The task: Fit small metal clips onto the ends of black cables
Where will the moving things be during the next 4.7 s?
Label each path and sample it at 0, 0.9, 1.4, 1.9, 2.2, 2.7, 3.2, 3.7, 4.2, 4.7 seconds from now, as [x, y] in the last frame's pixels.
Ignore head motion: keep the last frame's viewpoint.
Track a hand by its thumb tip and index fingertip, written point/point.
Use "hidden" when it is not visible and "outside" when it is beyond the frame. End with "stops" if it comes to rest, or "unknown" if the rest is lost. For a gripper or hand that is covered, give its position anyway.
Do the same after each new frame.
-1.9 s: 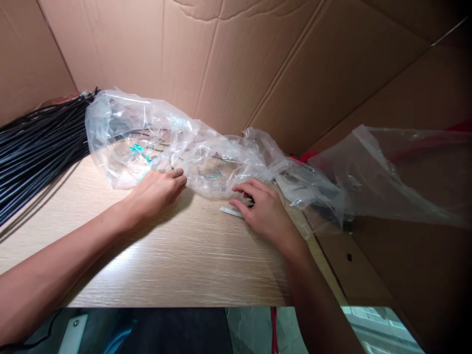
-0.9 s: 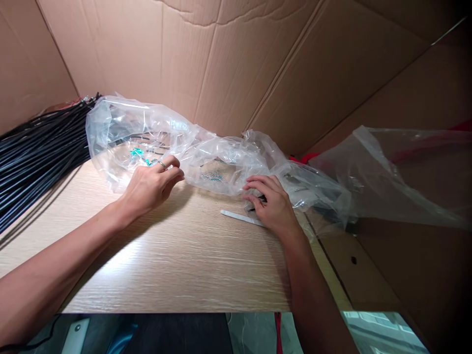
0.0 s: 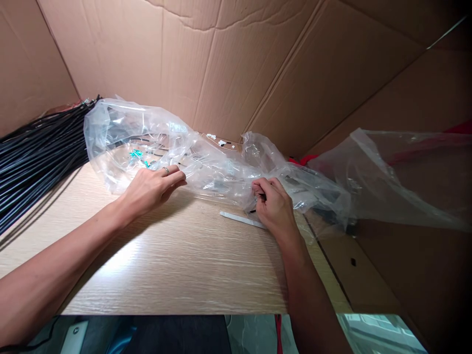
small black snips: [261, 197] [262, 200] [227, 170] [253, 179] [270, 184] [255, 204] [248, 212] [251, 204] [260, 202] [253, 156]
left hand: [182, 181]/[181, 185] [186, 187]/[184, 186] [182, 189]/[183, 191] [182, 185]/[184, 188] [182, 181]/[182, 185] [181, 189]/[193, 173] [190, 185]/[187, 151] [185, 178]/[181, 183] [194, 193]/[197, 183] [189, 189]/[192, 192]
right hand: [261, 193]/[251, 191] [238, 199]/[243, 193] [220, 174]/[220, 168] [217, 154]/[220, 144] [240, 185]/[242, 176] [260, 205]/[248, 203] [252, 208]/[241, 208] [246, 195]/[246, 205] [242, 189]/[244, 182] [244, 152]/[246, 161]

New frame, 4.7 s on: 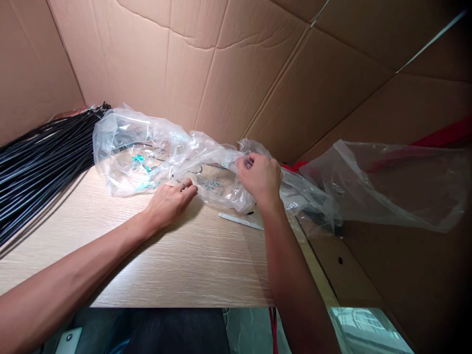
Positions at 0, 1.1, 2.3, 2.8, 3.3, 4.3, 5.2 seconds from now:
small black snips: [249, 162] [230, 191] hidden hidden [74, 87] hidden [255, 180]
black cable: hidden hidden hidden outside [20, 172] [181, 239] [180, 248]
left hand: [191, 192]/[193, 195] [190, 185]/[188, 186] unknown
right hand: [241, 159]/[243, 167] [223, 188]/[227, 194] [94, 199]/[95, 200] [16, 203]/[10, 205] [7, 83]/[24, 92] [152, 301]/[153, 306] [232, 173]/[224, 180]

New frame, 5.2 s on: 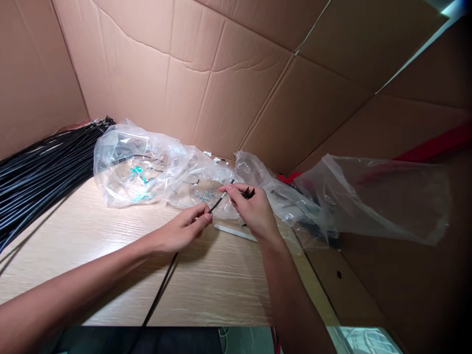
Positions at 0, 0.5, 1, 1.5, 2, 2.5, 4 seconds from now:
small black snips: [248, 193] [254, 202] [304, 208] [233, 202] [231, 194] [235, 196] [234, 206]
black cable: [173, 261] [168, 270] [164, 255] [159, 250] [162, 255] [166, 254] [184, 257]
left hand: [214, 215]/[206, 226] [217, 215]/[203, 232] [201, 196]/[197, 212] [199, 200]/[195, 207] [204, 209]/[199, 215] [203, 208]/[206, 217] [216, 213]/[210, 216]
right hand: [225, 185]/[218, 192] [239, 181]/[230, 189] [272, 203]/[280, 214] [229, 204]/[223, 215] [214, 189]/[214, 186] [220, 188]/[220, 193] [223, 191]/[220, 196]

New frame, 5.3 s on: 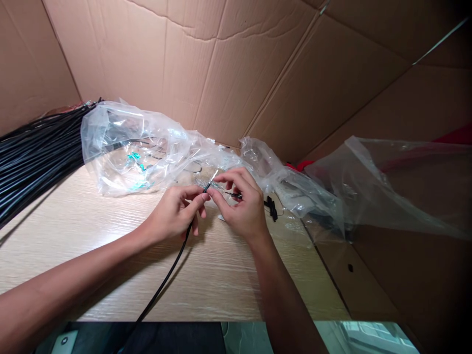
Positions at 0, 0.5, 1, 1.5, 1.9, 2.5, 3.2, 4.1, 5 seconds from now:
small black snips: [236, 196] [235, 196] [228, 198] [239, 195] [240, 195] [238, 198] [232, 197] [225, 190] [234, 193]
black cable: [181, 251] [172, 250] [175, 251] [169, 251] [168, 251] [164, 251] [168, 252] [154, 245] [160, 251]
left hand: [212, 195]/[209, 207] [211, 190]/[209, 206] [210, 197]/[206, 205] [211, 192]/[210, 208] [214, 200]/[209, 217] [213, 192]/[208, 213] [206, 199]/[200, 216] [200, 194]/[204, 204] [205, 190]/[211, 207]
right hand: [214, 188]/[215, 184] [215, 184]/[214, 184] [216, 184]/[213, 184] [215, 184]/[214, 183] [217, 186]/[217, 187] [210, 189]/[206, 178] [214, 185]/[207, 184] [224, 193]/[229, 206] [217, 189]/[213, 197]

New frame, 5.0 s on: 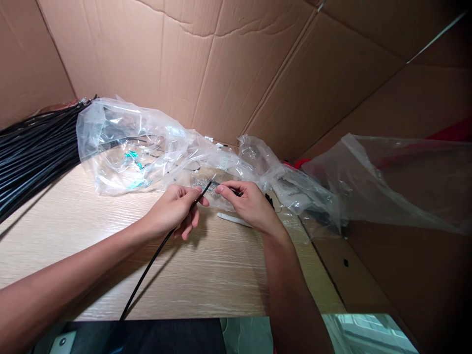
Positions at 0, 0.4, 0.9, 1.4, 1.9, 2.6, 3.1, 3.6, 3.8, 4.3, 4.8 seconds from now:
small black snips: [232, 190] [227, 187] [226, 189] [224, 184] [224, 175] [225, 181] [226, 182] [230, 181] [230, 182] [226, 183] [233, 180]
black cable: [159, 249] [159, 253] [154, 252] [137, 257] [131, 252] [129, 255] [125, 259] [122, 261] stops
left hand: [204, 188]/[210, 204] [198, 201]/[199, 209] [198, 196]/[193, 212] [196, 193]/[189, 208] [199, 181]/[195, 194] [193, 189]/[191, 202] [192, 189]/[190, 197] stops
right hand: [215, 186]/[211, 194] [215, 186]/[211, 192] [214, 185]/[210, 191] [216, 185]/[217, 198] [214, 175]/[214, 185] [216, 181]/[220, 194] [217, 183]/[225, 196] [220, 183]/[228, 196] [219, 183]/[229, 196] [216, 184]/[227, 197] [220, 176]/[232, 191]

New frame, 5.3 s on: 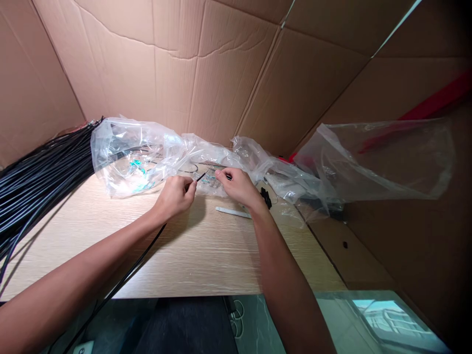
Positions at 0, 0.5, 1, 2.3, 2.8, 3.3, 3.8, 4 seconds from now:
small black snips: [226, 175] [224, 168] [224, 168] [218, 181] stops
right hand: [215, 171]/[218, 184] [216, 165]/[214, 178] [212, 172]/[220, 180] [208, 180]/[220, 192] stops

